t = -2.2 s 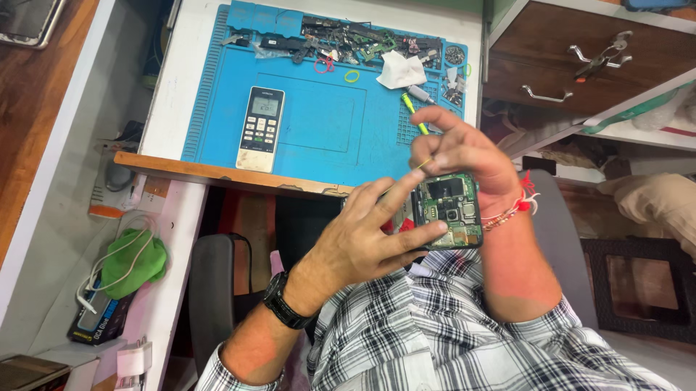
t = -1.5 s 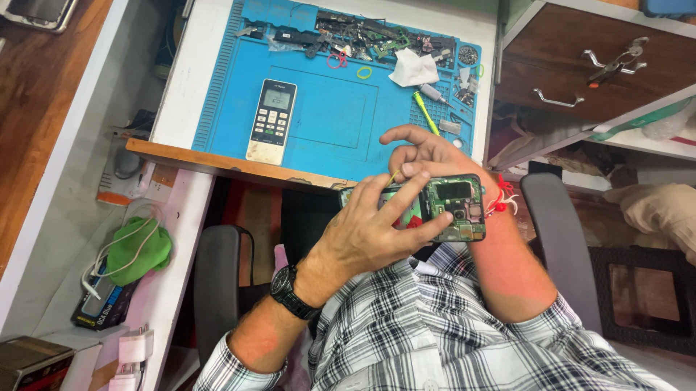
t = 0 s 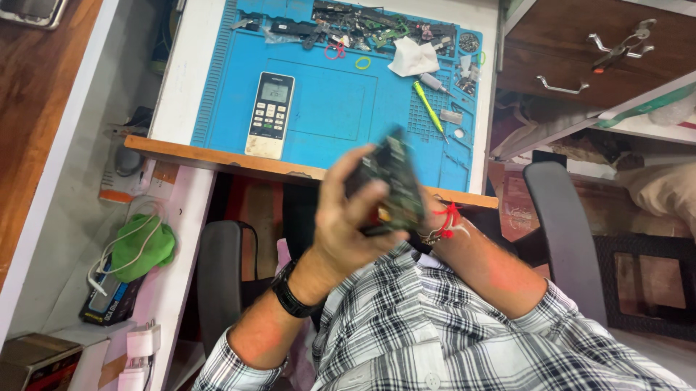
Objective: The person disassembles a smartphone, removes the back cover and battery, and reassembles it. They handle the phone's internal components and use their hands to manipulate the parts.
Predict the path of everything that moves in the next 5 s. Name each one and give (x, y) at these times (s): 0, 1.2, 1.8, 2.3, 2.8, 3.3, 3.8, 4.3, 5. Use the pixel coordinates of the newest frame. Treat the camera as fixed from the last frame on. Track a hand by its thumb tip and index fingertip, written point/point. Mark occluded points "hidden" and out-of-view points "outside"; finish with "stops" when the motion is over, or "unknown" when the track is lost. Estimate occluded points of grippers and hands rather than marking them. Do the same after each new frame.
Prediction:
smartphone body with exposed circuitry: (386, 187) (277, 132) (334, 113) (334, 118) (325, 120) (330, 118) (303, 121) (273, 131) (273, 132)
phone display panel with silver back: hidden (277, 129) (342, 113) (348, 116) (347, 116) (350, 115) (380, 131) (396, 158) (400, 141)
yellow-green rubber band: hidden (369, 115) (346, 121) stops
left hand: (411, 236)/(382, 180) (225, 131)/(277, 88) (339, 150)/(324, 104) (338, 152)/(320, 101) (334, 162)/(312, 100) (340, 172)/(317, 108) (310, 177)/(288, 105) (260, 187)/(270, 107) (252, 175)/(266, 105)
right hand: (361, 188)/(340, 168) (380, 141)/(382, 122) (340, 198)/(346, 121) (346, 194)/(348, 121) (348, 191)/(346, 125) (349, 199)/(352, 130) (348, 203)/(379, 118) (340, 214)/(401, 119) (344, 209)/(387, 124)

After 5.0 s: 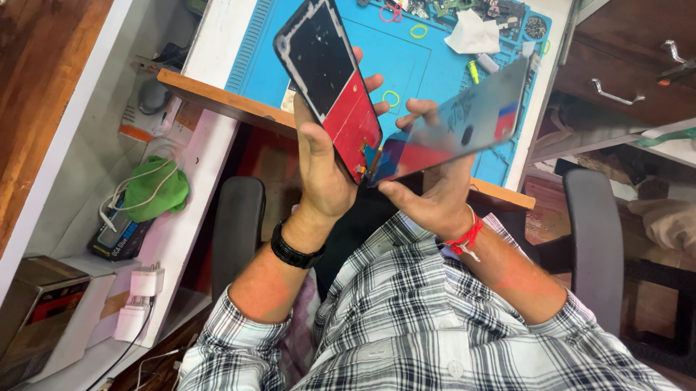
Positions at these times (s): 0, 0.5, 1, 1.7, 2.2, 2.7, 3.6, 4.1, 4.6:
smartphone body with exposed circuitry: (332, 92) (357, 92) (329, 92) (332, 87) (341, 80) (397, 108) (436, 145) (437, 141) (441, 142)
phone display panel with silver back: (455, 128) (417, 94) (441, 123) (444, 145) (430, 193) (435, 260) (431, 320) stops
small blue protective film: (371, 155) hidden hidden (352, 158) (359, 155) (390, 186) (418, 219) (415, 217) (410, 218)
left hand: (307, 134)/(325, 63) (343, 129)/(345, 63) (300, 126)/(329, 65) (290, 105)/(358, 74) (288, 99)/(374, 78) (348, 124)/(423, 122) (384, 154)/(457, 173) (380, 155)/(451, 174) (384, 159)/(447, 163)
right hand: (382, 189)/(441, 108) (380, 175)/(437, 84) (372, 182)/(447, 107) (362, 189)/(471, 114) (386, 188)/(462, 145) (428, 245)/(449, 214) (448, 283)/(442, 268) (466, 237)/(464, 224) (421, 230)/(419, 205)

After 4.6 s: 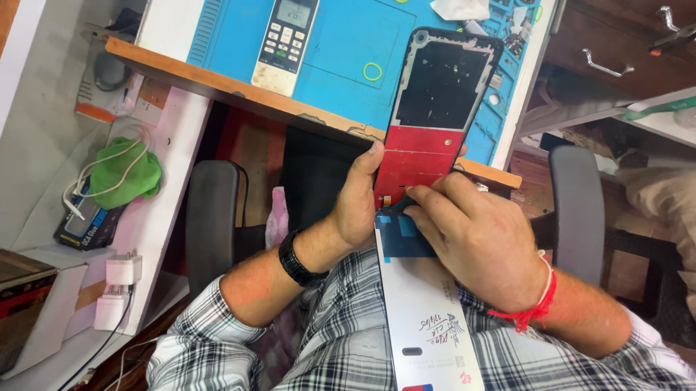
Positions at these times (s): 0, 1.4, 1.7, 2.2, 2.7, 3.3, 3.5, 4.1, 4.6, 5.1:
smartphone body with exposed circuitry: (432, 122) (431, 122) (433, 125) (434, 126) (426, 122) (414, 117) stops
phone display panel with silver back: (424, 304) (428, 304) (429, 304) (429, 304) (425, 301) (425, 281) stops
left hand: (372, 141)/(438, 144) (375, 143)/(439, 145) (377, 142)/(436, 152) (377, 143)/(434, 152) (374, 142)/(435, 144) (369, 134)/(429, 139) (369, 134)/(428, 134) (371, 137)/(428, 140) stops
right hand: (412, 215)/(410, 189) (421, 208)/(412, 199) (424, 211)/(416, 196) (428, 210)/(422, 197) (421, 207)/(416, 194) (413, 197)/(409, 184) (410, 194)/(407, 181) (411, 195)/(409, 181) stops

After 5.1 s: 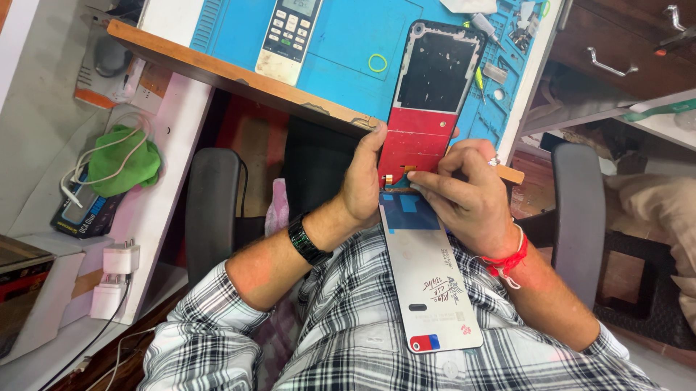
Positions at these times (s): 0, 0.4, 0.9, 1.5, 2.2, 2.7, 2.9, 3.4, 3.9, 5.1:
small metal razor blade: (495, 73) (495, 73) (495, 73) (467, 113) (435, 160) (421, 158) (420, 158) (422, 162) (422, 167) (419, 193)
small blue protective film: (401, 182) (401, 182) (404, 182) (417, 180) (410, 172) (407, 174) (407, 174) (407, 175) (407, 176) (400, 188)
left hand: (378, 125)/(437, 129) (378, 124)/(433, 129) (381, 122)/(441, 127) (383, 116)/(450, 125) (373, 110)/(438, 119) (375, 114)/(438, 122) (374, 115)/(434, 121) (379, 114)/(436, 118) (379, 118)/(422, 122) (382, 122)/(432, 127)
right hand: (417, 190)/(412, 175) (419, 187)/(414, 172) (421, 187)/(417, 171) (502, 77)/(507, 52) (447, 165)/(441, 152) (436, 166)/(428, 150) (437, 167)/(428, 150) (424, 174)/(428, 157) (419, 177)/(422, 164) (418, 198)/(418, 186)

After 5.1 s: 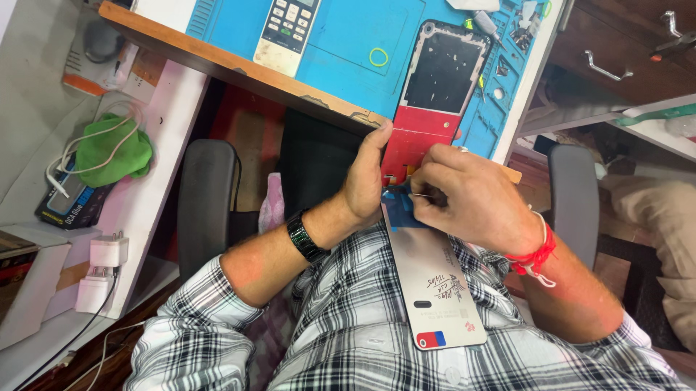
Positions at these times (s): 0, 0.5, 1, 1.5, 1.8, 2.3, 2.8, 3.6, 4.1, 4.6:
smartphone body with exposed circuitry: (432, 106) (433, 110) (429, 109) (426, 113) (427, 112) (425, 114) (426, 116) (421, 104) (441, 102) (478, 165)
phone display panel with silver back: (431, 268) (432, 274) (428, 273) (423, 276) (424, 275) (423, 277) (423, 279) (426, 265) (479, 219) (498, 220)
small metal razor blade: (422, 197) (422, 208) (555, 180) (496, 181) (504, 162) (519, 128) (507, 118) (485, 101) stops
small blue protective film: (405, 192) (395, 203) (519, 177) (498, 186) (496, 201) (482, 220) stops
left hand: (384, 123)/(434, 130) (386, 125)/(434, 134) (384, 124)/(439, 137) (378, 122)/(438, 133) (380, 121)/(438, 134) (380, 121)/(439, 126) (379, 125)/(438, 134) (374, 111)/(438, 117) (389, 138)/(428, 104) (449, 210)/(461, 146)
right hand: (419, 201)/(419, 189) (408, 216)/(415, 204) (519, 180)/(521, 174) (496, 186)/(491, 187) (496, 212)/(487, 195) (518, 141)/(509, 120) (453, 138)/(468, 91) (454, 267)/(452, 250) (483, 217)/(495, 198) (508, 201)/(495, 175)

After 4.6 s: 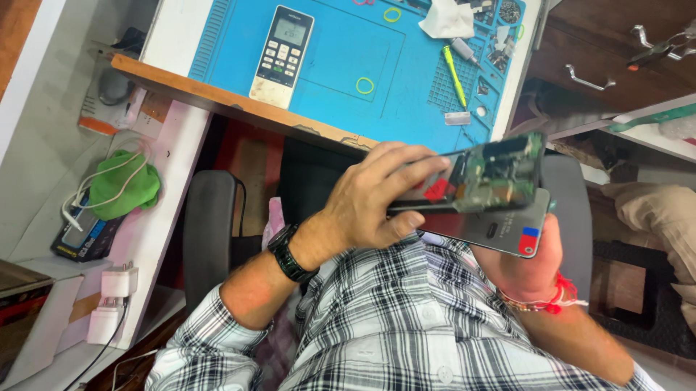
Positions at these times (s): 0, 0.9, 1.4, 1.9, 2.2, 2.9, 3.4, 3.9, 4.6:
smartphone body with exposed circuitry: (457, 179) (452, 200) (445, 167) (425, 147) (424, 167) (415, 128) (395, 156) stops
phone display panel with silver back: (484, 230) (465, 236) (451, 187) (432, 150) (421, 173) (424, 132) (403, 160) (411, 161) (454, 153)
left hand: (427, 225)/(436, 163) (429, 239)/(449, 181) (427, 199)/(433, 148) (389, 142)/(419, 152) (397, 149)/(424, 173) (388, 159)/(405, 139) (408, 181)/(395, 154) (406, 192)/(392, 159) (408, 193)/(388, 159)
right hand: (490, 212)/(478, 187) (540, 168)/(472, 173) (540, 148)/(470, 150) (464, 183)/(453, 140) (452, 183)/(412, 169) (420, 196)/(432, 132) (404, 219)/(408, 151) (409, 223)/(415, 152) (458, 212)/(465, 152)

